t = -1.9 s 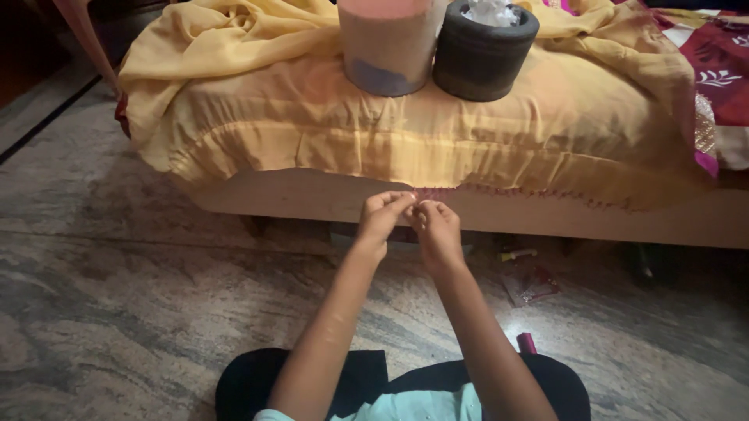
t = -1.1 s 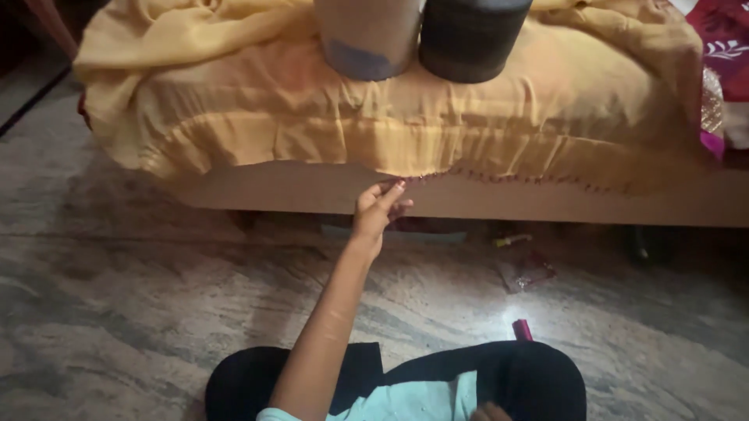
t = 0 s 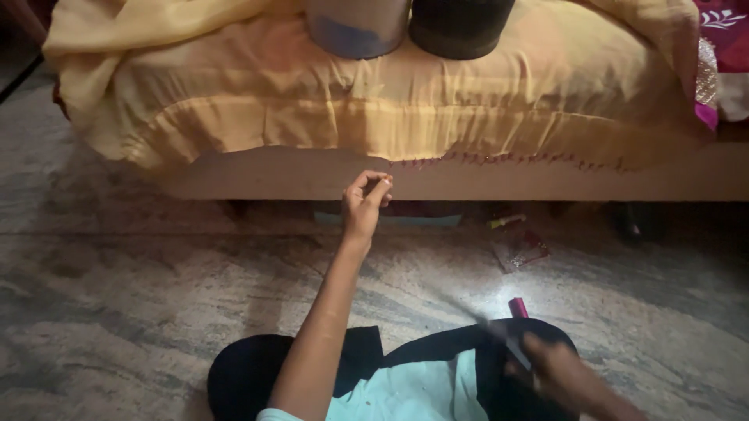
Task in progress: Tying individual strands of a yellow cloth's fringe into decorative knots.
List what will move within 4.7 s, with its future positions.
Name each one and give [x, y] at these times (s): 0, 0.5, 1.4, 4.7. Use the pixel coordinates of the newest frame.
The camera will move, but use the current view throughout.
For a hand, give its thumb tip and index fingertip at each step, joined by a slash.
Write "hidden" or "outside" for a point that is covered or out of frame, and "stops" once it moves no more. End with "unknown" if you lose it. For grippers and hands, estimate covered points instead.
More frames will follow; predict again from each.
black-handled scissors: [494, 332] [476, 212] [471, 212] [456, 370]
left hand: [387, 180]/[389, 181] [386, 178]/[389, 178] [384, 178]/[385, 179] [398, 171]/[396, 166]
right hand: [519, 367]/[521, 362] [490, 259]/[511, 254] [491, 252]/[506, 248] [490, 389]/[484, 385]

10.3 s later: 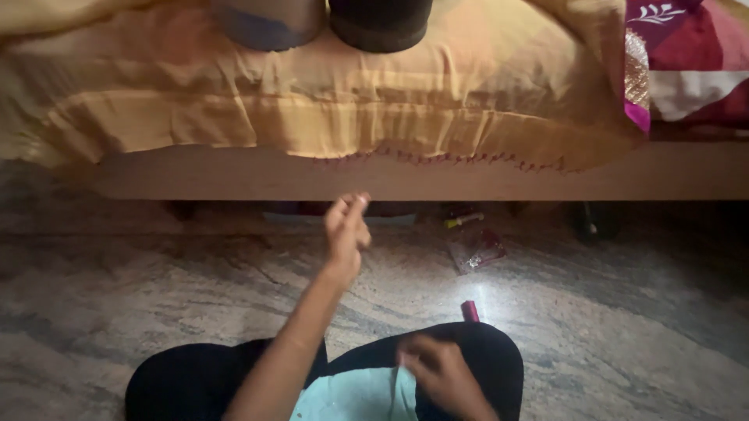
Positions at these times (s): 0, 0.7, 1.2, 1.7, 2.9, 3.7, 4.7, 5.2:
needle with magenta thread: hidden [396, 332] [394, 340] [485, 323] hidden hidden hidden hidden
left hand: [364, 201]/[365, 205] [391, 325]/[395, 326] [361, 303]/[372, 306] [352, 301]/[360, 305] [394, 363]/[385, 315] [398, 366]/[389, 316] stops
right hand: [411, 361]/[405, 361] [412, 312]/[394, 320] [423, 324]/[422, 316] [482, 329]/[489, 303] [496, 244]/[500, 230] [487, 243]/[499, 236] [464, 240]/[475, 234] [477, 258]/[480, 252]

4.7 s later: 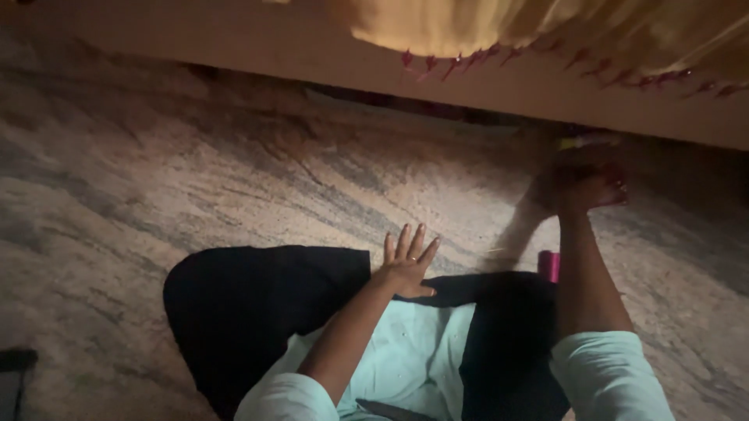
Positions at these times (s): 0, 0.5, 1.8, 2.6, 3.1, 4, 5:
left hand: [432, 296]/[435, 239] [427, 297]/[433, 241] [449, 278]/[456, 267] [431, 252]/[445, 250] [429, 257]/[441, 246] stops
right hand: [549, 173]/[567, 167] [562, 201]/[568, 193] [462, 277]/[454, 264] [456, 288]/[456, 277] [451, 290]/[454, 276] stops

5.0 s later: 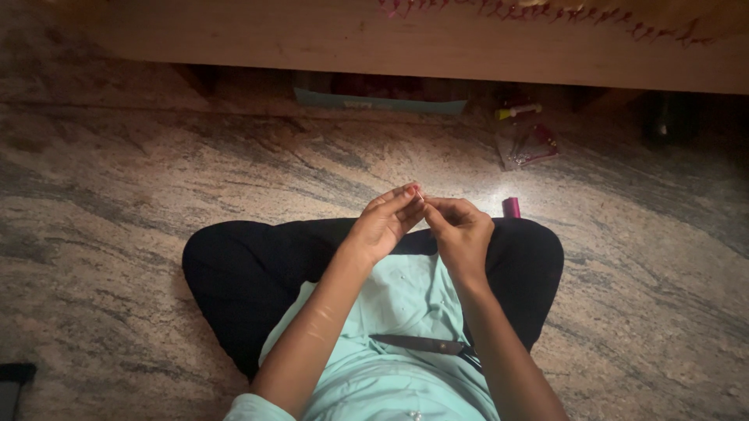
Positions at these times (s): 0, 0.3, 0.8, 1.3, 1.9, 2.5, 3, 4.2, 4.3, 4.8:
needle with magenta thread: [421, 198] [420, 198] [417, 199] [415, 198] [419, 200] [421, 202] [410, 173] [387, 83] stops
left hand: [408, 192]/[414, 188] [406, 193]/[411, 188] [403, 192]/[407, 190] [399, 190]/[402, 191] [405, 196]/[411, 190] [415, 199]/[415, 192] [404, 167]/[404, 164] [379, 54]/[376, 65] stops
right hand: [428, 207]/[429, 200] [427, 208]/[428, 201] [425, 209]/[426, 201] [422, 207]/[422, 201] [427, 211]/[427, 202] [421, 203]/[422, 190] [440, 153]/[434, 149] [398, 83]/[399, 75] [397, 83]/[398, 74] [394, 78]/[394, 69]

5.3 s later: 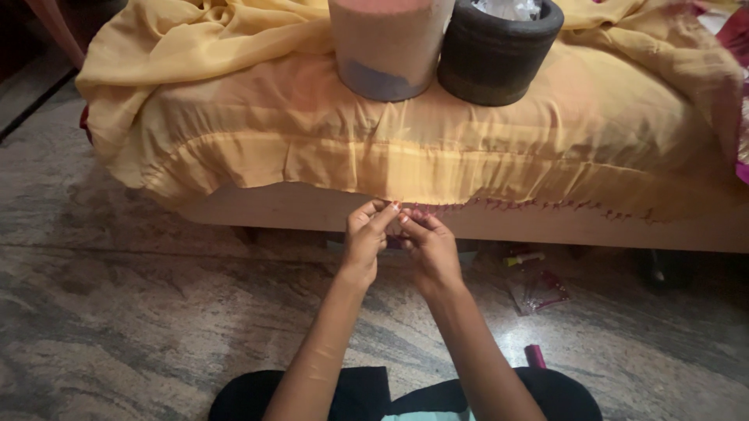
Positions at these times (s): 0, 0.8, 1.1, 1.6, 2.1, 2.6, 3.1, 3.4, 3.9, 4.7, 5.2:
needle with magenta thread: [398, 220] [393, 216] [389, 207] [396, 221] [400, 245] [395, 232] [395, 216] stops
left hand: [394, 204]/[393, 211] [393, 207]/[393, 210] [392, 207]/[393, 207] [387, 227]/[392, 222] [388, 217]/[395, 214] [388, 222]/[388, 223] [388, 236]/[384, 235] [388, 236]/[383, 234] [387, 229]/[388, 226] [388, 225]/[391, 229] [387, 221]/[385, 223]
right hand: [405, 217]/[407, 212] [445, 219]/[446, 218] [402, 202]/[408, 199] [402, 248]/[401, 245] [404, 272]/[402, 270] [422, 257]/[408, 241] [412, 221]/[408, 212] [409, 223]/[404, 217] [402, 232]/[398, 230] [400, 220]/[396, 219] [407, 225]/[410, 218]

